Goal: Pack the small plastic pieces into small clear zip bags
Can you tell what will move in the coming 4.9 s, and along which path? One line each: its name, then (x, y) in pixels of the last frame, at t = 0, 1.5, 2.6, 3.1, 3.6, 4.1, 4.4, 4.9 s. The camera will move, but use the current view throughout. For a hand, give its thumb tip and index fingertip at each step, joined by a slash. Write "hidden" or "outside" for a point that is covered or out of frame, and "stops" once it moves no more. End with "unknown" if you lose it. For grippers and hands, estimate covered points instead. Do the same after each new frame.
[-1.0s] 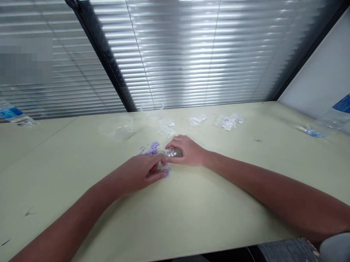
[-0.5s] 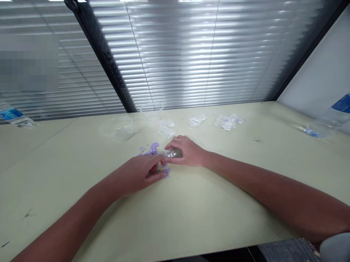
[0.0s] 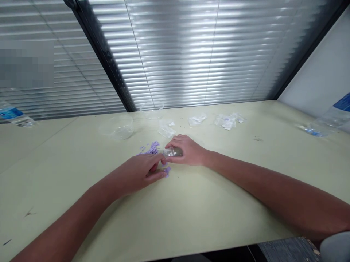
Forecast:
small clear zip bag: (172, 152) (172, 153) (170, 153) (172, 148) (175, 142) (177, 142) (180, 143) (186, 136)
bunch of small purple plastic pieces: (152, 149) (152, 149) (152, 149) (150, 154) (140, 151) stops
left hand: (165, 172)/(162, 170) (166, 174)/(163, 170) (165, 170)/(161, 170) (160, 157)/(158, 157) (152, 148)/(150, 141) (153, 149)/(152, 143) (148, 141)/(151, 139) (151, 127)/(158, 127)
right hand: (166, 162)/(167, 151) (166, 161)/(167, 151) (166, 161)/(167, 152) (167, 152)/(170, 145) (173, 147)/(170, 137) (190, 130)/(183, 128) (179, 141)/(175, 137) (195, 132)/(186, 130)

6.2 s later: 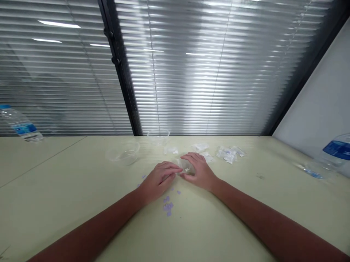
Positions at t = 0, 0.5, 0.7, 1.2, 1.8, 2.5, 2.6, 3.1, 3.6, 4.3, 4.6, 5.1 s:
small clear zip bag: (185, 166) (187, 167) (186, 168) (186, 168) (186, 169) (186, 170) (185, 170) (180, 178) (180, 177) (178, 178) (182, 168) (182, 172)
bunch of small purple plastic pieces: (154, 184) (154, 184) (154, 184) (154, 184) (150, 184) (151, 182) (151, 182) (153, 176) (155, 176) (159, 182) stops
left hand: (177, 174)/(185, 173) (173, 175)/(181, 172) (161, 167)/(164, 168) (156, 165)/(155, 169) (156, 177)/(155, 176) (152, 163)/(151, 168) (154, 163)/(153, 168) (166, 173)/(162, 177) (168, 173)/(166, 178) (156, 169)/(171, 176) (168, 182)/(168, 179) (167, 184)/(164, 186)
right hand: (182, 174)/(181, 159) (183, 172)/(182, 161) (184, 171)/(182, 165) (182, 174)/(181, 165) (182, 175)/(181, 166) (182, 175)/(181, 166) (181, 176)/(180, 167) (175, 186)/(173, 173) (175, 186)/(174, 172) (174, 186)/(174, 171) (178, 174)/(179, 165) (176, 179)/(177, 168)

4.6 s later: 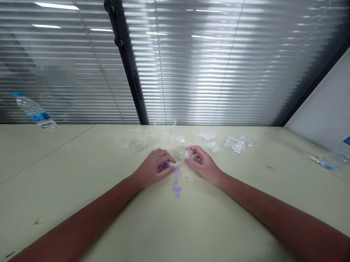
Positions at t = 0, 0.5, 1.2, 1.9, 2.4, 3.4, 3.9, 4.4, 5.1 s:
small clear zip bag: (189, 156) (189, 159) (186, 167) (188, 162) (188, 159) (198, 151) (198, 153) stops
bunch of small purple plastic pieces: (165, 166) (166, 167) (170, 170) (173, 172) stops
left hand: (176, 168)/(176, 165) (174, 169)/(172, 171) (180, 167)/(177, 172) (180, 180)/(181, 171) (180, 179)/(181, 175) (179, 174)/(180, 174) stops
right hand: (185, 161)/(186, 152) (184, 165)/(184, 155) (180, 176)/(179, 164) (182, 169)/(182, 156) (184, 165)/(185, 154) (199, 155)/(196, 147) (198, 157)/(195, 150) (197, 158)/(193, 152) (197, 158)/(193, 153)

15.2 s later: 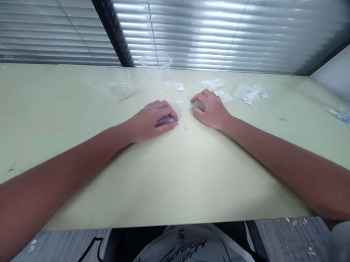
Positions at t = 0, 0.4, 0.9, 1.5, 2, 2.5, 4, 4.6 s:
small clear zip bag: (198, 105) (197, 104) (202, 105) (202, 105) (203, 104) (213, 90) (206, 103) (198, 103)
left hand: (174, 125)/(176, 123) (174, 125)/(176, 124) (169, 118)/(172, 116) (164, 112)/(165, 111) (165, 113)/(166, 113) (164, 113)/(165, 113) (164, 113)/(164, 115) (166, 119)/(166, 116)
right hand: (196, 109)/(192, 105) (196, 109)/(192, 104) (210, 95)/(204, 94) (215, 96)/(212, 92) (202, 111)/(199, 100) (225, 67)/(202, 78) (202, 110)/(202, 97) (190, 111)/(186, 94)

